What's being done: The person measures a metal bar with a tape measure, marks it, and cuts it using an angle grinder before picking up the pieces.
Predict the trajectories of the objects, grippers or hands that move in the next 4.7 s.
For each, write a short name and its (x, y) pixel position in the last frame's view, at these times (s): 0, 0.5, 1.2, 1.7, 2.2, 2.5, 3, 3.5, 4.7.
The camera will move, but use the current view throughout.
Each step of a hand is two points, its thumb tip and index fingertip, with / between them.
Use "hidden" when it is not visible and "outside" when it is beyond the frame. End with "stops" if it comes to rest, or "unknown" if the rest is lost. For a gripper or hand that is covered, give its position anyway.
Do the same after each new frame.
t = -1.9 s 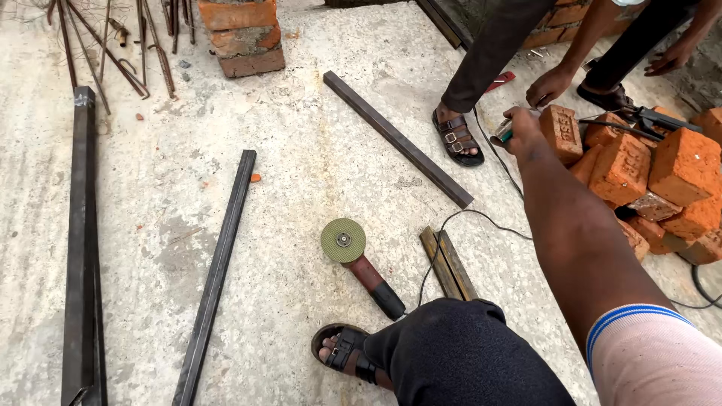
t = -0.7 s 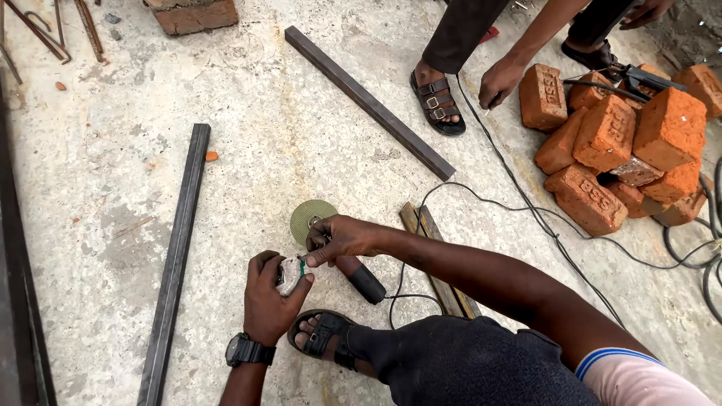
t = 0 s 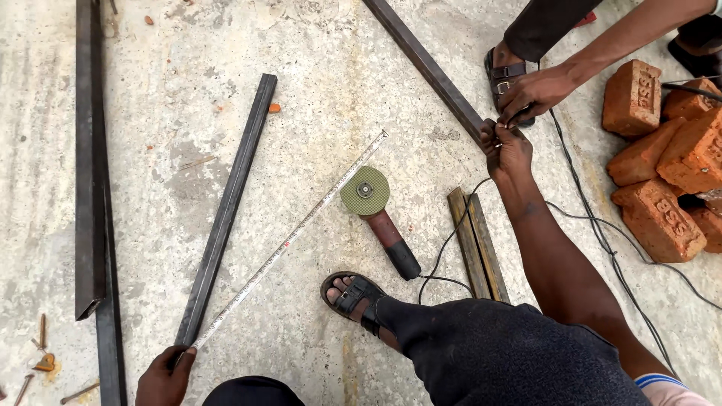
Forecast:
green and silver tape measure: (180, 356) (158, 304) (166, 285) (170, 281) (174, 282) (174, 284) (170, 281) (163, 334) outside
small white chalk piece: (498, 143) (380, 151) (371, 153) (363, 153) (367, 155) (372, 155) hidden hidden hidden
left hand: (193, 350)/(187, 355) (164, 295)/(160, 299) (171, 281)/(169, 287) (173, 276)/(171, 281) (177, 278)/(174, 283) (178, 281)/(174, 286) (175, 281)/(173, 287) (169, 335)/(168, 333) outside
right hand: (500, 123)/(499, 119) (383, 149)/(386, 138) (378, 153)/(378, 149) (371, 153)/(370, 149) (374, 155)/(372, 152) (378, 155)/(376, 151) (370, 157)/(364, 151) (264, 214)/(257, 205) (189, 263)/(186, 258)

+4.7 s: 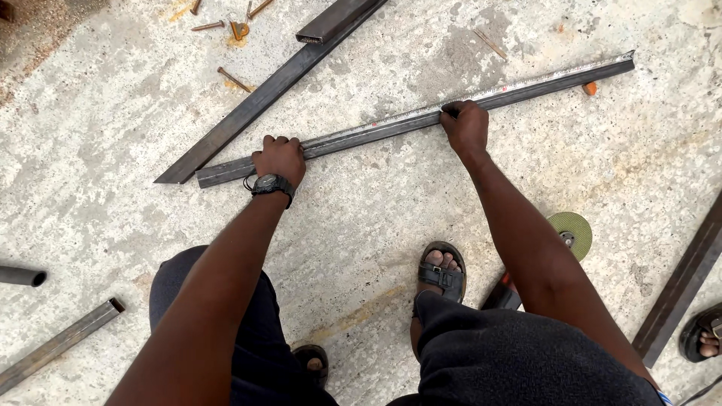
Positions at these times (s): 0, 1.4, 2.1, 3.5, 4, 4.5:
green and silver tape measure: (289, 148) (288, 151) (311, 161) (446, 136) (461, 130) (482, 134)
left hand: (299, 150)/(295, 153) (294, 159)/(295, 154) (323, 162)/(315, 158) (261, 170)/(280, 172) (425, 130)/(437, 138) (422, 134)/(428, 149)
right hand: (442, 114)/(444, 107) (453, 135)/(455, 135) (450, 195)/(445, 188) (457, 146)/(437, 129) (471, 144)/(450, 129) (402, 141)/(393, 131)

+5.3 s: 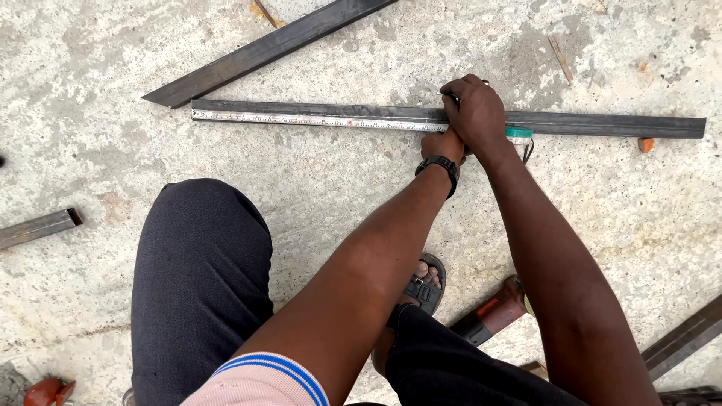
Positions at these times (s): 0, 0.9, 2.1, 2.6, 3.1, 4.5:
green and silver tape measure: (518, 136) (532, 156) (558, 280) (544, 274) (539, 330) outside
grey square metal bar with seam: (442, 118) (442, 118) (433, 84) (465, 63) stops
left hand: (458, 116)/(459, 136) (518, 131)/(514, 132) (391, 100)/(403, 64) (298, 125)/(270, 75) (310, 150)/(302, 126) outside
right hand: (445, 99)/(445, 93) (521, 167)/(543, 157) (547, 285)/(554, 282) (531, 267)/(547, 284) (528, 323)/(541, 335) outside

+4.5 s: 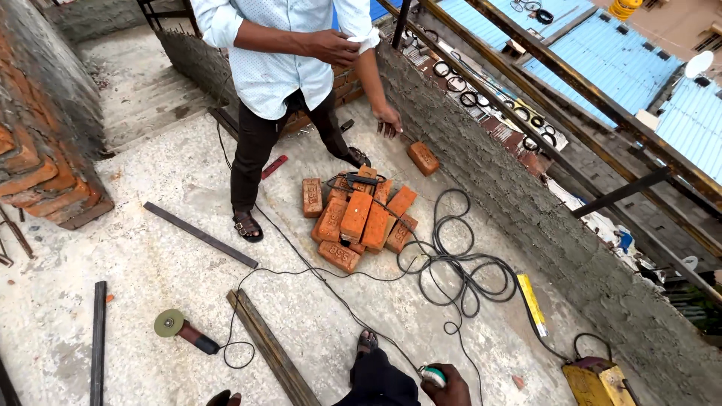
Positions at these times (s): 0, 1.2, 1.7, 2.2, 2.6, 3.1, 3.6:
green and silver tape measure: (433, 377) (633, 76) outside outside outside outside outside
left hand: (253, 399)/(249, 391) (412, 91)/(398, 107) (372, 141)/(371, 156) (423, 113)/(421, 137) (408, 92)/(403, 117) (388, 84)/(381, 108) (387, 85)/(381, 109)
right hand: (424, 383)/(431, 368) (633, 75)/(622, 75) outside unknown

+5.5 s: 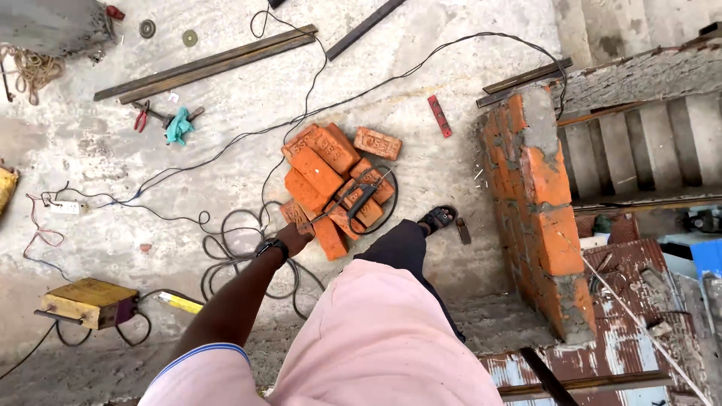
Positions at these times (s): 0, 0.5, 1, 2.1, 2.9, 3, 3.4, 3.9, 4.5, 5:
green and silver tape measure: hidden hidden (459, 84) outside outside outside outside outside stops
left hand: (314, 234)/(299, 229) (320, 243)/(302, 245) (274, 137)/(260, 147) unknown

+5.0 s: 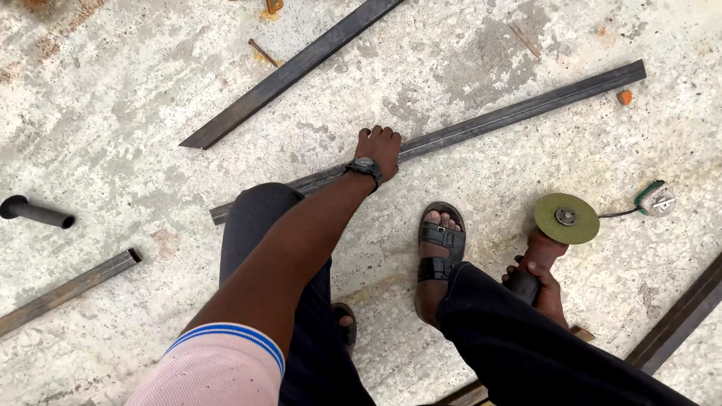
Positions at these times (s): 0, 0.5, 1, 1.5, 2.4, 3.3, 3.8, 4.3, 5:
grey square metal bar with seam: (429, 143) (363, 149) (363, 149) (363, 149) (363, 149) (363, 149) (407, 146) (408, 143) (414, 143)
red angle grinder with green disc: (546, 246) (638, 160) (553, 119) (530, 132) (505, 166) (504, 169) (508, 170) (506, 174) (503, 181)
left hand: (395, 169)/(394, 141) (526, 271)/(526, 214) (517, 227)/(498, 203) (534, 214)/(505, 191) (504, 171)/(502, 180) (501, 176)/(504, 191) (386, 171)/(379, 156) (382, 172)/(378, 164) (380, 180)/(377, 171)
right hand: (531, 264)/(520, 257) (578, 193)/(587, 165) (509, 137)/(518, 128) (501, 152)/(508, 146) (492, 180)/(509, 179) (490, 187)/(509, 184) (486, 191)/(505, 184) (485, 194)/(503, 188) (486, 200)/(505, 193)

